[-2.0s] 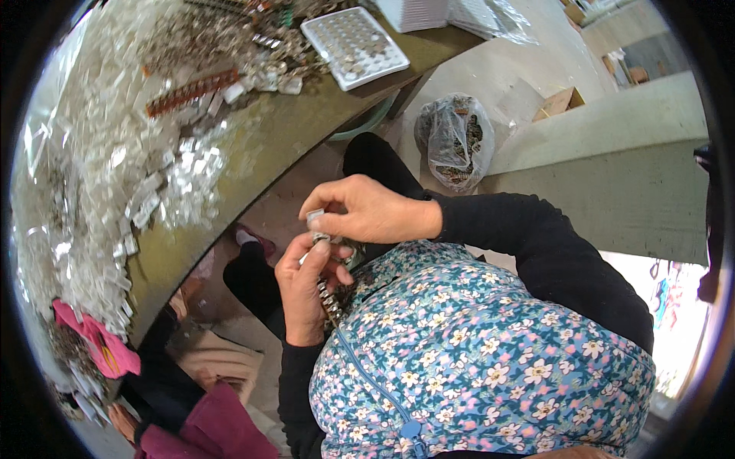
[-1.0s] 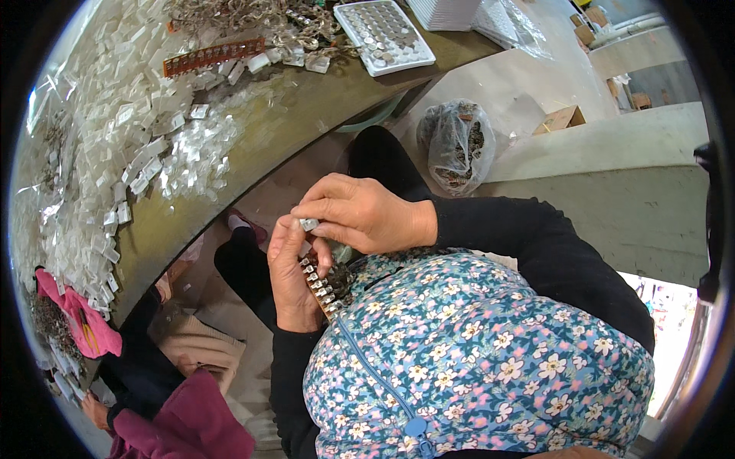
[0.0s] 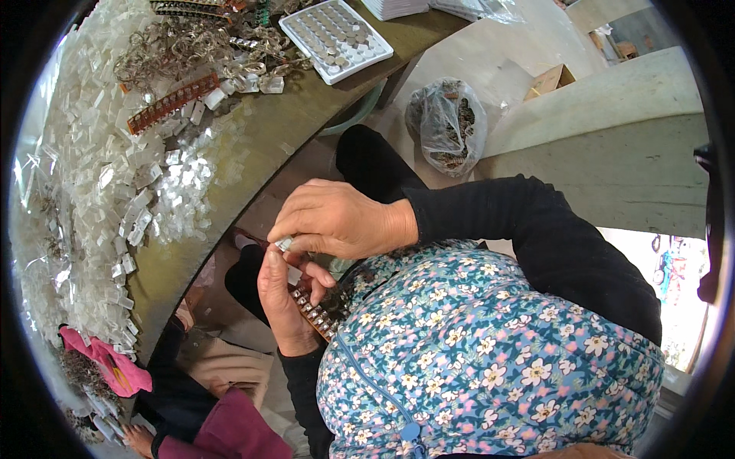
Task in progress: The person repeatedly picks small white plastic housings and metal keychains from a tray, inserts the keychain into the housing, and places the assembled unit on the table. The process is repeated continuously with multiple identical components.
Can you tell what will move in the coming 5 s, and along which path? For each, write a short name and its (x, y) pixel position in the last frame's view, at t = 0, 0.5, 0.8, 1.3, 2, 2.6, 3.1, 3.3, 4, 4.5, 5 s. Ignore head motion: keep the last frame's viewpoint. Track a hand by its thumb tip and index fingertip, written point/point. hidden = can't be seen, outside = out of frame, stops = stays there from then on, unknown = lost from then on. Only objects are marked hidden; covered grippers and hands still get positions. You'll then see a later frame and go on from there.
circuit board strip with bundle of LED wires: (314, 313) (298, 316) (300, 313) (303, 309) (312, 310) (301, 314) (274, 331) (270, 330) (270, 335) (262, 337) (240, 336)
small white plastic housing: (284, 243) (263, 249) (269, 244) (278, 237) (285, 242) (271, 249) (239, 280) (237, 290) (239, 304) (229, 301) (204, 305)
left hand: (271, 249)/(298, 243) (250, 258)/(263, 237) (256, 254)/(268, 235) (260, 243)/(279, 233) (269, 245)/(285, 227) (254, 252)/(271, 236) (205, 279)/(224, 257) (207, 283)/(221, 275) (209, 291)/(225, 287) (189, 295)/(214, 279) (175, 301)/(188, 281)
right hand: (299, 253)/(281, 241) (299, 169)/(288, 152) (304, 162)/(292, 152) (290, 228)/(285, 222) (296, 239)/(288, 230) (281, 246)/(275, 241) (209, 244)/(210, 234) (165, 217)/(166, 206) (142, 221)/(142, 219) (221, 281)/(210, 277) (289, 353)/(261, 353)

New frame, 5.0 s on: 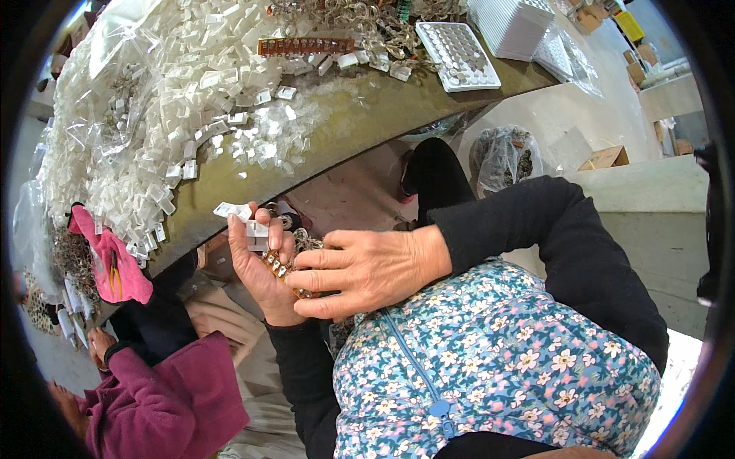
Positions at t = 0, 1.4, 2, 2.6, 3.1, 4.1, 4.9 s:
circuit board strip with bundle of LED wires: (287, 275) (322, 207) (326, 207) (324, 200) (339, 166) (311, 292) (304, 291)
small white plastic housing: (257, 235) hidden hidden hidden (277, 245) (288, 254) (276, 256)
small white plastic housing: (233, 211) (279, 222) (288, 225) (286, 220) (253, 221) (267, 218) (254, 232)
left hand: (229, 220)/(252, 207) (295, 245)/(296, 233) (309, 245)/(306, 238) (304, 229)/(303, 213) (256, 226)/(265, 205) (258, 230)/(282, 202) (245, 232)/(261, 216)
right hand: (330, 307)/(307, 295) (345, 194)/(322, 184) (341, 198)/(319, 186) (336, 207)/(320, 188) (344, 183)/(335, 157) (306, 228)/(292, 209) (288, 218)/(281, 207)

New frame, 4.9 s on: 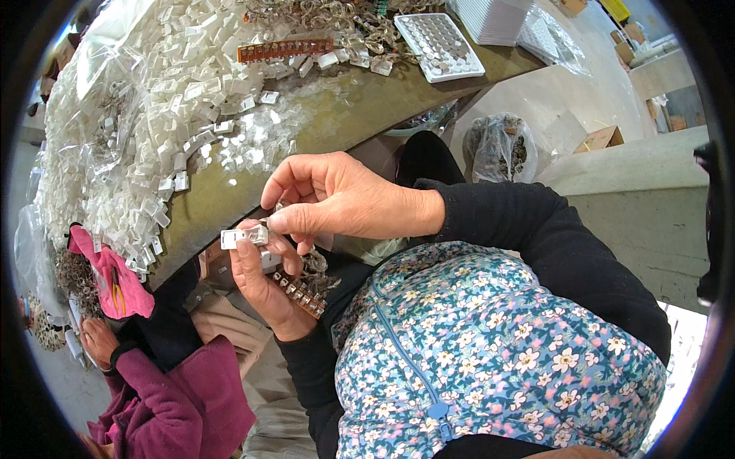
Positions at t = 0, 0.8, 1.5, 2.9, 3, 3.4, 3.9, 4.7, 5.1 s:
circuit board strip with bundle of LED wires: (300, 294) (306, 291) (308, 297) (352, 261) (355, 261) (353, 261) (351, 261) (348, 261) (354, 262)
small white plastic housing: (270, 260) (278, 260) (284, 259) (357, 220) stops
small white plastic housing: (245, 238) (255, 242) (259, 229) (353, 179) (358, 180) (355, 182) stops
left hand: (236, 238)/(252, 222) (263, 238)/(264, 226) (250, 238)/(267, 210) (347, 188)/(358, 170) (348, 188)/(363, 172) (344, 190)/(361, 177) stops
right hand: (276, 221)/(269, 211) (291, 236)/(292, 223) (310, 238)/(304, 224) (439, 61)/(438, 58) (440, 62)/(439, 59) (434, 69)/(434, 68) (438, 64)/(441, 61) (432, 61)/(431, 63) (427, 69)/(426, 68)

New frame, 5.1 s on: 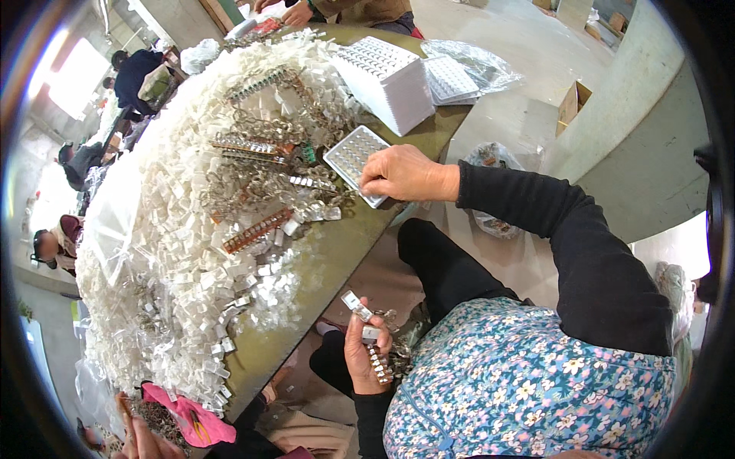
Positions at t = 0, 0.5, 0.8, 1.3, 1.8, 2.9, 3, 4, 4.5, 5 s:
circuit board strip with bundle of LED wires: (380, 364) (377, 364) (373, 348) (383, 341) (392, 343) (375, 335) (378, 335) (359, 330) (362, 331) (377, 333)
small white plastic housing: (371, 333) (369, 333) (364, 312) (373, 303) (378, 308) (369, 295) (371, 297) (358, 292) (360, 294) (367, 294)
small white plastic housing: (357, 306) (351, 306) (349, 280) (357, 270) (359, 277) (355, 262) (358, 263) (347, 259) stops
left hand: (349, 317)/(361, 299) (346, 318)/(359, 300) (344, 298)/(355, 281) (351, 284)/(371, 278) (360, 290)/(372, 277) (356, 279)/(366, 266) (352, 281)/(364, 263) (339, 271)/(358, 269) (342, 271)/(361, 263) (344, 275)/(353, 254)
right hand: (368, 192)/(368, 188) (371, 196)/(373, 191) (350, 206)/(355, 196) (368, 274)/(369, 266) (372, 287)/(369, 278) (345, 232)/(349, 228) (355, 199)/(355, 192) (354, 201)/(359, 194) (356, 195)/(356, 191) (373, 184)/(373, 178)

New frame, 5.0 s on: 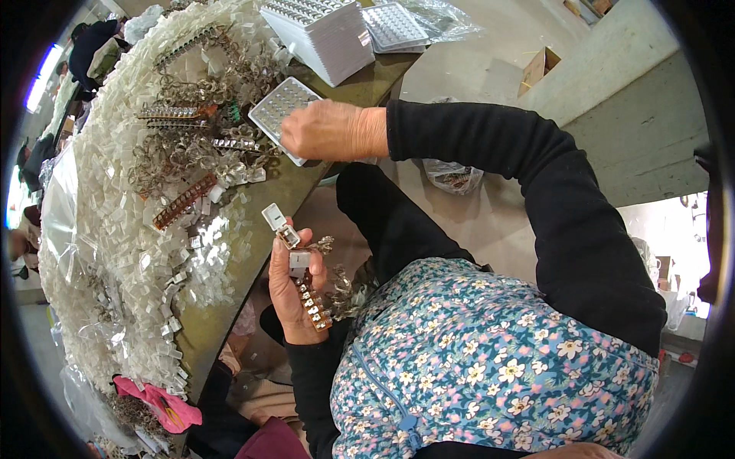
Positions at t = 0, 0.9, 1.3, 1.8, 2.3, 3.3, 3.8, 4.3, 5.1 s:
circuit board strip with bundle of LED wires: (314, 303) (325, 305) (326, 303) (324, 306) (326, 310) (327, 313) (347, 296) (333, 327) (312, 344)
small white plastic housing: (300, 262) (308, 264) (312, 265) (309, 266) (309, 272) (304, 276) hidden hidden (289, 310)
small white plastic housing: (281, 226) (282, 230) (294, 233) (292, 232) (281, 236) (277, 238) (279, 228) (278, 257) (268, 279)
left hand: (272, 243)/(284, 218) (281, 245)/(299, 236) (294, 242)/(304, 232) (290, 244)/(300, 231) (290, 250)/(298, 237) (282, 257)/(290, 242) (285, 245)/(293, 229) (283, 274)/(287, 256) (261, 294)/(278, 272)
right hand: (302, 140)/(302, 134) (300, 242)/(296, 233) (285, 169)/(280, 167) (291, 141)/(292, 136) (308, 243)/(291, 234) (302, 252)/(291, 244) (296, 228)/(285, 226) (289, 259)/(289, 249) (265, 275)/(261, 273)

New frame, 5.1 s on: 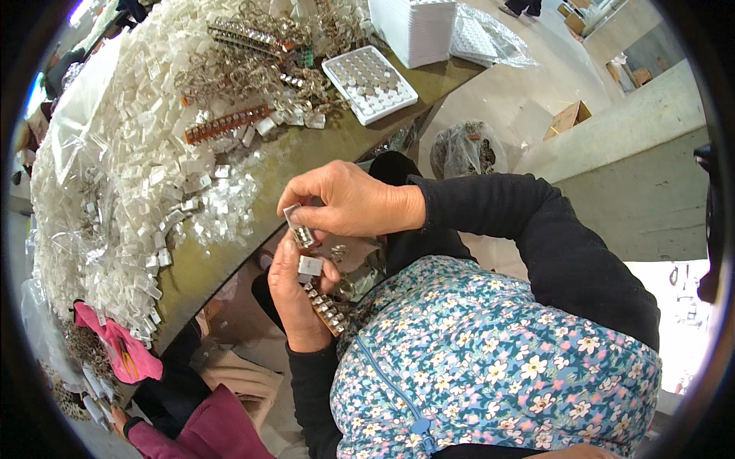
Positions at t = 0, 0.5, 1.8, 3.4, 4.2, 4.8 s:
circuit board strip with bundle of LED wires: (325, 310) (323, 304) (328, 308) (308, 322) (303, 318) (312, 316)
small white plastic housing: (310, 266) (311, 263) (317, 268) (297, 287) (288, 282) (299, 279)
small white plastic housing: (299, 226) (299, 234) (304, 248) (283, 264) (277, 257) (286, 253)
left hand: (286, 241)/(307, 224) (289, 241)/(299, 230) (292, 243)/(305, 243) (268, 267)/(281, 248) (261, 264)/(275, 240) (271, 256)/(287, 237)
right hand: (299, 219)/(292, 218) (301, 226)/(296, 220) (319, 257)/(309, 240) (307, 219)/(285, 205) (299, 243)/(297, 237) (312, 251)/(302, 242)

